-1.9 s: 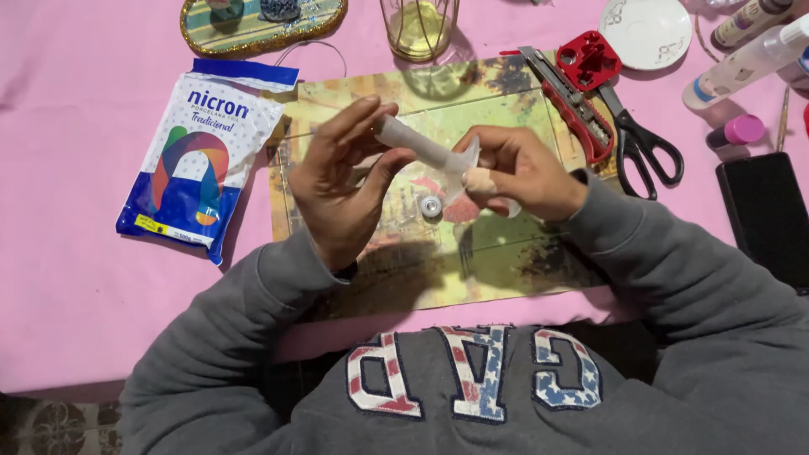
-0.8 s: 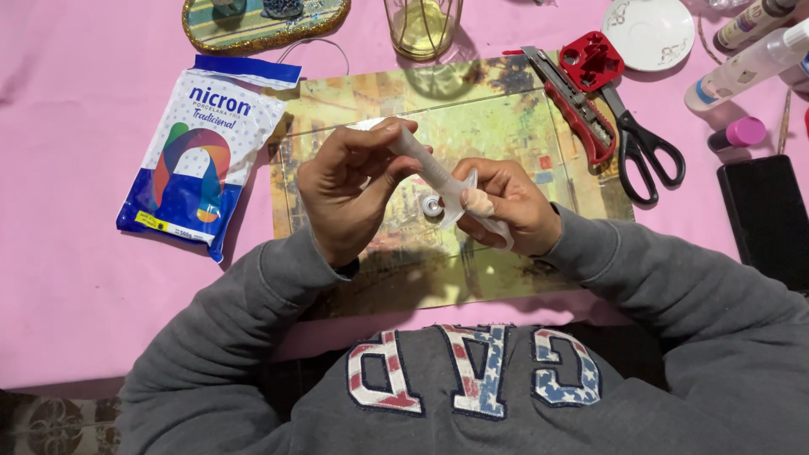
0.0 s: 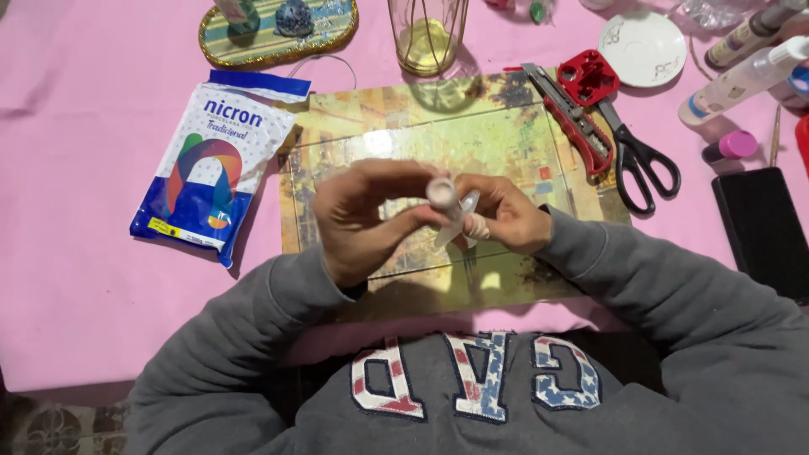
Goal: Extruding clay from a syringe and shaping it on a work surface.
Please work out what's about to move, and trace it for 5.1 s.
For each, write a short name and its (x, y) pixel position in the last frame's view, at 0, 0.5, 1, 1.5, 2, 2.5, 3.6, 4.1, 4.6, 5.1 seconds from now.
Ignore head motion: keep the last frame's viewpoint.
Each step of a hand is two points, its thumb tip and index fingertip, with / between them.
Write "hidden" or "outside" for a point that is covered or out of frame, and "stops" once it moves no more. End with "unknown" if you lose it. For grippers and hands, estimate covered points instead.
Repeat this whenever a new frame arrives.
translucent plastic syringe: (453, 210) (432, 210) (436, 214) (447, 216) (444, 236) (444, 236) (490, 161) (457, 167) (455, 167) (450, 175)
small white syringe cap: hidden hidden hidden hidden hidden hidden (423, 155) (405, 148) (398, 144) (397, 141)
left hand: (440, 227)/(423, 173) (433, 202)/(426, 163) (434, 216)/(401, 172) (446, 207)/(422, 191) (415, 207)/(458, 211) (414, 218)/(452, 211) (433, 170)/(428, 144) (408, 161)/(412, 124) (408, 156)/(406, 118) (399, 155)/(386, 110)
right hand: (464, 227)/(453, 214) (458, 230)/(444, 237) (459, 233)/(446, 252) (462, 236)/(483, 261) (466, 250)/(463, 264) (462, 252)/(468, 264) (502, 175)/(500, 207) (471, 188)/(500, 208) (469, 183)/(510, 209) (474, 198)/(499, 233)

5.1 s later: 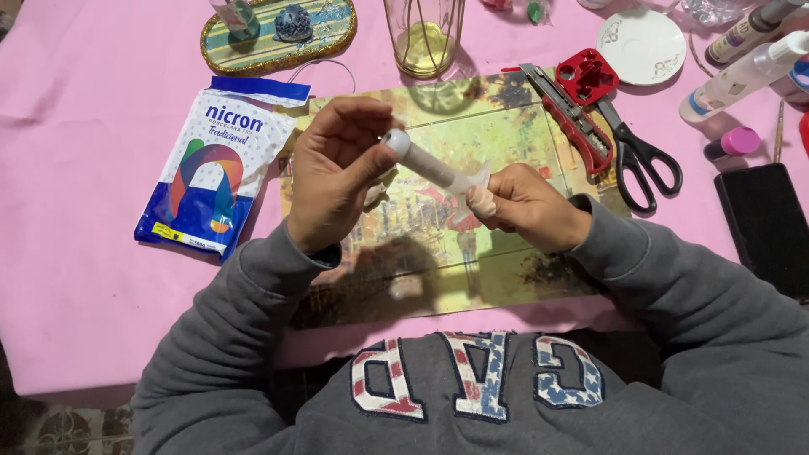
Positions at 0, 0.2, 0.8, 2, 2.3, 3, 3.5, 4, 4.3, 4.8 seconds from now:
translucent plastic syringe: (447, 176) (446, 177) (448, 176) (444, 180) (443, 183) (437, 188) (439, 231) (437, 214) (430, 223) (430, 219)
left hand: (395, 157)/(382, 112) (378, 166)/(383, 78) (392, 155)/(391, 82) (397, 150)/(393, 105) (408, 158)/(398, 117) (385, 139)/(407, 128) (393, 172)/(411, 212) (374, 158)/(395, 193) (380, 167)/(394, 209) (368, 162)/(385, 205)
right hand: (473, 198)/(499, 233) (470, 197)/(497, 230) (471, 193)/(502, 225) (462, 194)/(498, 225) (462, 194)/(490, 230) (447, 203)/(485, 222) (469, 230)/(481, 243) (446, 229)/(450, 226) (458, 219)/(467, 251) (436, 239)/(441, 191)

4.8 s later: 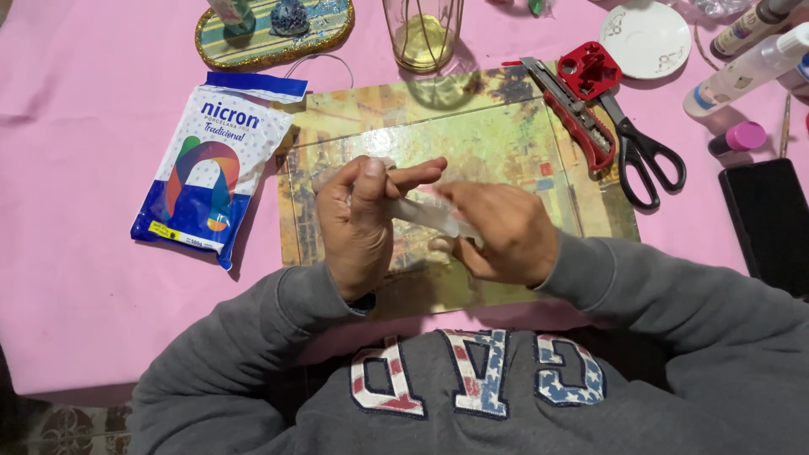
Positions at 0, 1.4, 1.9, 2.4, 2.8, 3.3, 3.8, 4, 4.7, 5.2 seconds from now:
translucent plastic syringe: (430, 216) (423, 183) (459, 215) (458, 189) (487, 208) (499, 258) (500, 255) (500, 255) (498, 224) (492, 235)
small white syringe cap: hidden (338, 141) (358, 139) (377, 138) (409, 162) (446, 192) (450, 190) (450, 191) (436, 175) (435, 184)
left hand: (367, 158)/(384, 202) (337, 117)/(372, 152) (416, 137)/(394, 179) (394, 91)/(408, 159) (386, 137)/(431, 181) (497, 188)/(508, 237) (499, 195)/(473, 241) (500, 196)/(477, 240) (472, 152)/(514, 189) (503, 194)/(534, 207)
right hand: (436, 236)/(441, 188) (452, 209)/(452, 188) (476, 296)/(467, 204) (537, 187)/(475, 159) (549, 255)/(487, 178) (573, 320)/(524, 267) (574, 292)/(521, 263) (577, 291)/(522, 265) (585, 240)/(509, 209) (572, 252)/(506, 230)

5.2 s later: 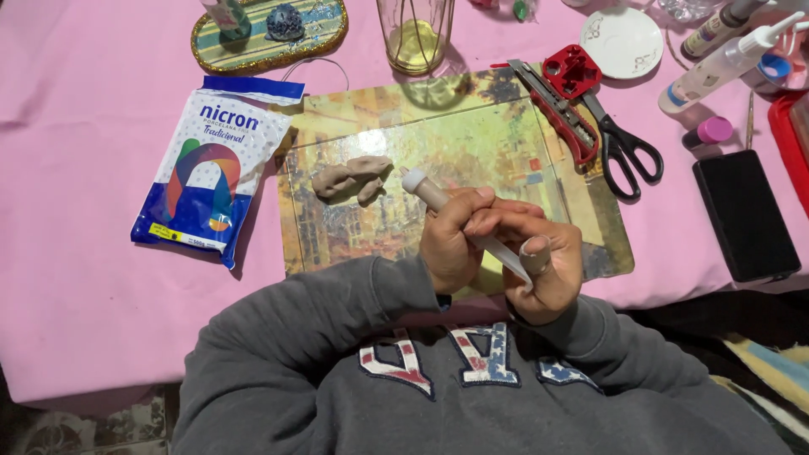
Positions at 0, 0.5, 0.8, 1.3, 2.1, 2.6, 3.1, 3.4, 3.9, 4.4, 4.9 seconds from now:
translucent plastic syringe: (470, 230) (470, 228) (472, 226) (478, 225) (473, 210) (484, 206) (492, 197) (493, 191) (503, 180) (530, 175) (534, 179)
small white syringe cap: (415, 181) (417, 181) (421, 181) (425, 181) (423, 168) (437, 166) (449, 160) (450, 156) (462, 150) (478, 139) (472, 152)
thin beige clay strand: hidden (410, 168) (411, 172) (409, 201) (414, 192) (429, 183) (441, 182) (436, 169) (428, 157) (432, 173) (430, 178)
left hand: (480, 191)/(510, 203) (482, 194)/(503, 209) (480, 191)/(489, 212) (486, 180)/(473, 213) (493, 183)/(505, 184) (507, 182)/(517, 182) (519, 176)/(528, 175) (520, 172)/(531, 172) (537, 162)/(551, 163) (536, 129)/(568, 139) (525, 174)/(547, 157)
right hand: (545, 243)/(483, 225) (538, 234)/(483, 231) (538, 230)/(481, 234) (567, 225)/(485, 232) (581, 197)/(499, 228) (587, 187)/(512, 232) (601, 184)/(527, 225) (611, 179)/(531, 222) (623, 171)/(546, 217) (628, 151)/(559, 189) (638, 128)/(570, 171)

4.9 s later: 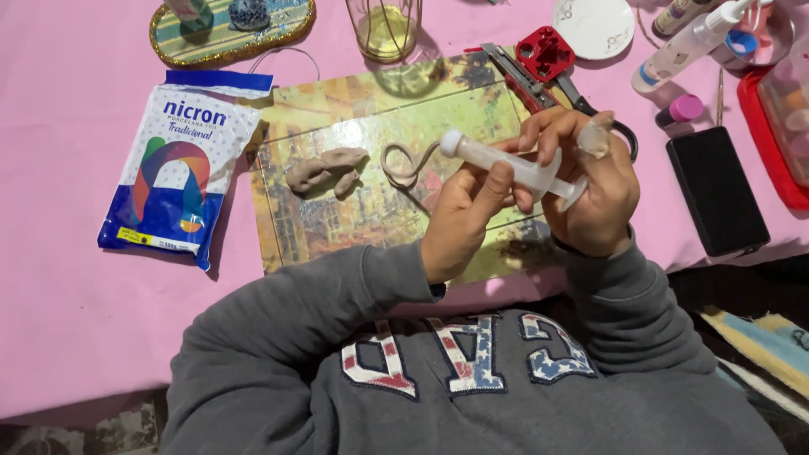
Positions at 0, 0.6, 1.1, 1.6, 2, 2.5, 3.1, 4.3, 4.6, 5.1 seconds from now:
translucent plastic syringe: (514, 168) (521, 170) (517, 167) (520, 164) (525, 158) (567, 167) (565, 168) (490, 132) (476, 121) hidden
small white syringe cap: (451, 143) (464, 141) (469, 137) (473, 137) (476, 135) (515, 149) (511, 152) (475, 105) (467, 101) hidden
thin beige clay strand: (410, 171) (409, 168) (420, 174) (423, 177) (420, 176) (479, 157) (488, 158) (423, 165) (388, 160) (393, 122)
left hand: (506, 164)/(527, 146) (522, 172)/(533, 143) (525, 188)/(531, 158) (531, 186)/(535, 158) (532, 180)/(538, 139) (511, 174)/(476, 140) (496, 167)/(483, 124) (440, 128)/(427, 37) (405, 109)/outside (338, 54)/(328, 6)
right hand: (617, 113)/(550, 159) (642, 140)/(573, 199) (669, 155)/(590, 199) (664, 153)/(592, 191) (656, 122)/(596, 176) (686, 99)/(647, 168) (684, 106)/(639, 168) (470, 168)/(485, 158) (457, 172)/(468, 149) (413, 129)/(399, 113)

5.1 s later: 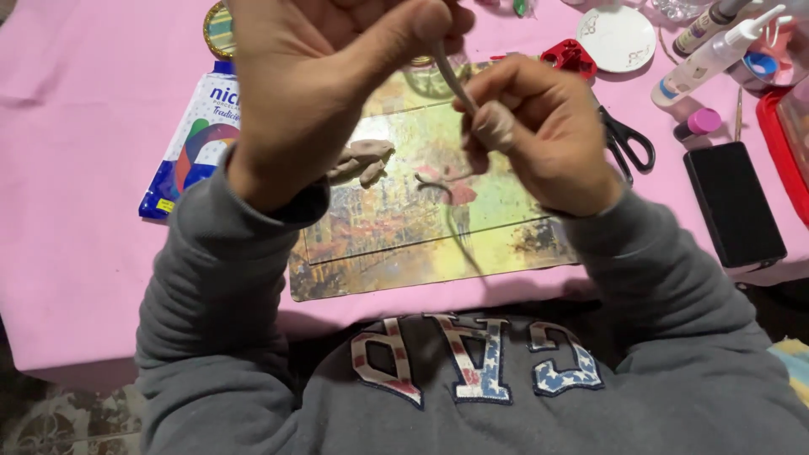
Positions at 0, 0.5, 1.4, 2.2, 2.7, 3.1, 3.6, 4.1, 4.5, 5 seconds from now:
thin beige clay strand: (468, 107) (508, 168) (459, 166) (452, 167) (455, 162) (479, 170) (482, 182) stops
blue and white Nicron clay bag: (209, 145) (209, 145) (209, 145) (200, 147) (224, 125) stops
thin curved wire: (367, 36) (367, 36) (316, 31) (341, 31) hidden hidden hidden hidden hidden hidden
left hand: (432, 33)/outside (413, 117)/(376, 14) (282, 49)/(259, 45) (266, 11)/(263, 26) outside (443, 166)/(462, 145) (463, 178)/(463, 147) (462, 184)/(435, 136) (460, 185)/(440, 136) (466, 182)/(444, 155)
right hand: (481, 119)/(467, 103) (471, 138)/(471, 120) (470, 121)/(458, 110) (456, 135)/(453, 118) (468, 135)/(455, 111) (493, 167)/(491, 130) (482, 176)/(481, 144) (478, 169)/(482, 148) (478, 173)/(479, 154) (469, 166)/(468, 150)

